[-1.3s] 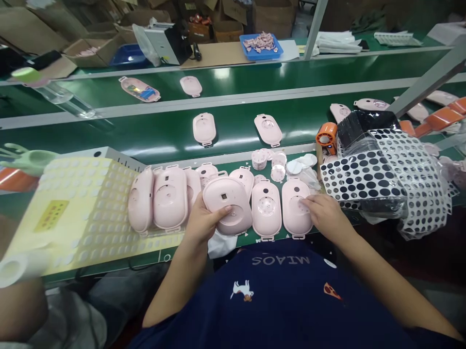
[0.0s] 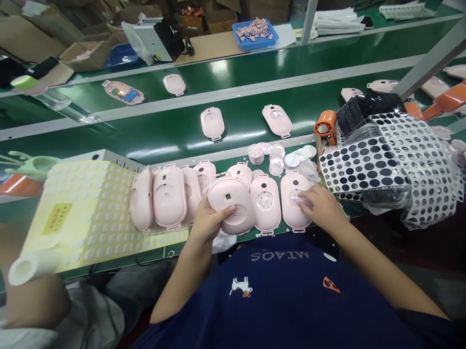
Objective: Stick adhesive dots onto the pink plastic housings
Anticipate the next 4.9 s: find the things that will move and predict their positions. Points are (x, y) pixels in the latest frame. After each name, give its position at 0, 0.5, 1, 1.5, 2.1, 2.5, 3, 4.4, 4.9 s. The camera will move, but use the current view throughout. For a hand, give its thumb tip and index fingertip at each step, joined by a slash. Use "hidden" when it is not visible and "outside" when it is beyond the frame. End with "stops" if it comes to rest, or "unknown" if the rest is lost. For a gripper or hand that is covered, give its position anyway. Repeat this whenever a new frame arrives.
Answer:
pink plastic housing: (232, 205) (234, 204) (235, 205) (231, 206) (232, 207) (232, 204) (237, 204) (241, 207) (243, 205)
left hand: (237, 206)/(225, 185) (241, 205)/(227, 184) (241, 205)/(227, 184) (236, 208)/(223, 185) (238, 209)/(226, 188) (238, 205)/(227, 186) (242, 205)/(230, 186) (244, 202)/(231, 182) (248, 200)/(234, 183)
right hand: (300, 201)/(297, 197) (298, 202)/(295, 197) (303, 198)/(299, 201) (311, 190)/(304, 188) (280, 208)/(291, 182) (285, 205)/(291, 184) (287, 205)/(295, 181) (408, 124)/(395, 129) (391, 123)/(383, 130)

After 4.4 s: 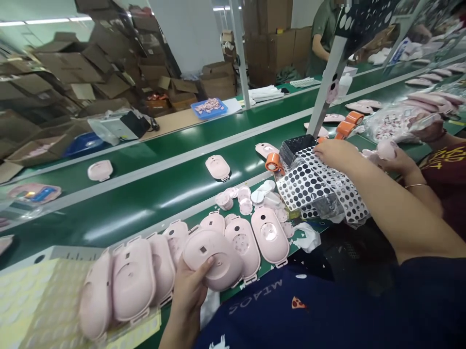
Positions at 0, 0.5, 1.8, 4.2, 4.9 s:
pink plastic housing: (213, 259) (215, 257) (215, 264) (140, 335) (189, 288)
pink plastic housing: (218, 168) (218, 168) (218, 168) (150, 206) (191, 246)
left hand: (213, 253)/(200, 236) (216, 250)/(204, 236) (215, 255)/(203, 239) (136, 344)/(113, 336) (195, 285)/(180, 272)
right hand: (318, 152)/(315, 156) (309, 154)/(309, 158) (311, 140)/(316, 137) (147, 206)/(154, 199) (241, 248)/(230, 242)

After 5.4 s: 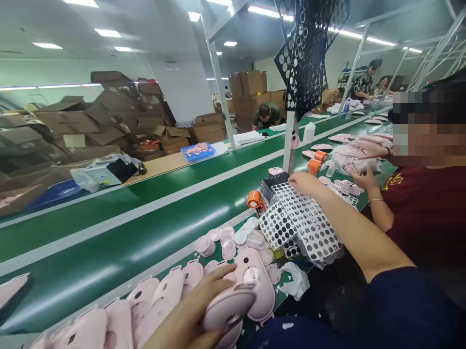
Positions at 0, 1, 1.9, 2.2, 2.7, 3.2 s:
pink plastic housing: (204, 319) (281, 226) (240, 262) (238, 265) (233, 266) (234, 266)
sheet of black adhesive dots: (309, 223) (317, 222) (284, 216) stops
right hand: (290, 183)/(289, 186) (279, 189)/(280, 185) (233, 259)/(227, 260) (231, 265)/(222, 269) (228, 269)/(225, 269) (231, 273)/(223, 270)

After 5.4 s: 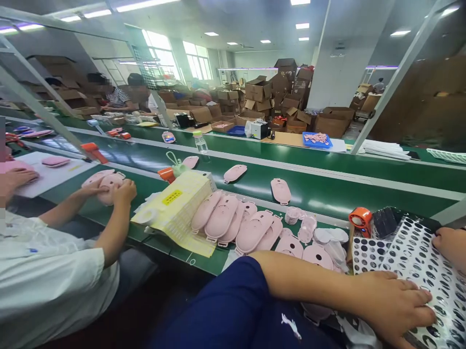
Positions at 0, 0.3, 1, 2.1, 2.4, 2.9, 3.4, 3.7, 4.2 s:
pink plastic housing: (254, 231) (254, 231) (257, 232) (281, 238) (285, 237) (287, 237) (278, 242) (263, 240) (269, 246)
sheet of black adhesive dots: (422, 276) (421, 271) (414, 279) (414, 279) (414, 279) (414, 279) (414, 279) (423, 283) outside
black adhesive dot: hidden hidden (333, 283) (287, 227) (291, 228) (291, 228) (278, 227) (263, 225) (270, 233)
left hand: outside/(428, 316) outside/(431, 314) (256, 235)/(254, 219) (287, 249)/(280, 223) (290, 249)/(282, 223) (288, 249)/(275, 225) (279, 243)/(269, 225) (265, 242)/(256, 223) (271, 246)/(262, 229)

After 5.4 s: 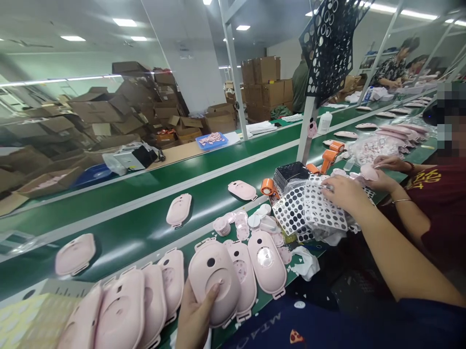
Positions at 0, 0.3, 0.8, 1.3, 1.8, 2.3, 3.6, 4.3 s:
pink plastic housing: (214, 281) (213, 290) (217, 291) (229, 280) (214, 270) (207, 274) (191, 277) (203, 283)
sheet of black adhesive dots: (325, 204) (310, 197) (296, 205) (296, 209) (297, 205) stops
black adhesive dot: (210, 262) (210, 266) (215, 268) (221, 264) (215, 249) (212, 254) (201, 248) (205, 256)
round pink cap: hidden hidden hidden hidden hidden hidden (211, 267) (208, 279)
left hand: (215, 278)/(202, 267) (214, 283)/(202, 271) (218, 285)/(203, 271) (225, 280)/(212, 266) (222, 269)/(207, 252) (214, 274)/(201, 259) (199, 271)/(193, 252) (207, 282)/(204, 255)
right hand: (323, 188)/(321, 185) (314, 182)/(323, 179) (315, 193)/(308, 188) (313, 209)/(311, 200) (289, 214)/(285, 199) (235, 255)/(231, 233) (223, 261)/(213, 273) (235, 271)/(213, 294)

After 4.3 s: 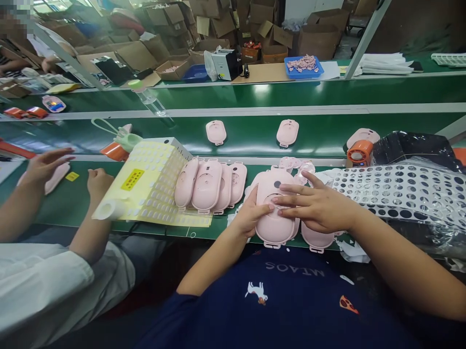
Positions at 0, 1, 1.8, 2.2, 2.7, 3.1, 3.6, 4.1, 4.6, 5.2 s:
pink plastic housing: (275, 206) (285, 131) (300, 133) stops
pink plastic housing: (288, 132) (288, 132) (334, 142) (397, 157) (359, 193) (353, 202) (362, 214) (406, 250) (366, 192) (351, 198)
black adhesive dot: hidden hidden hidden hidden hidden hidden hidden hidden (374, 213) (372, 197)
left hand: (277, 207)/(273, 183) (263, 123)/(256, 122) unknown
right hand: (301, 214)/(277, 218) (346, 241)/(331, 238) outside/(456, 213) outside/(461, 205) outside/(457, 198) unknown

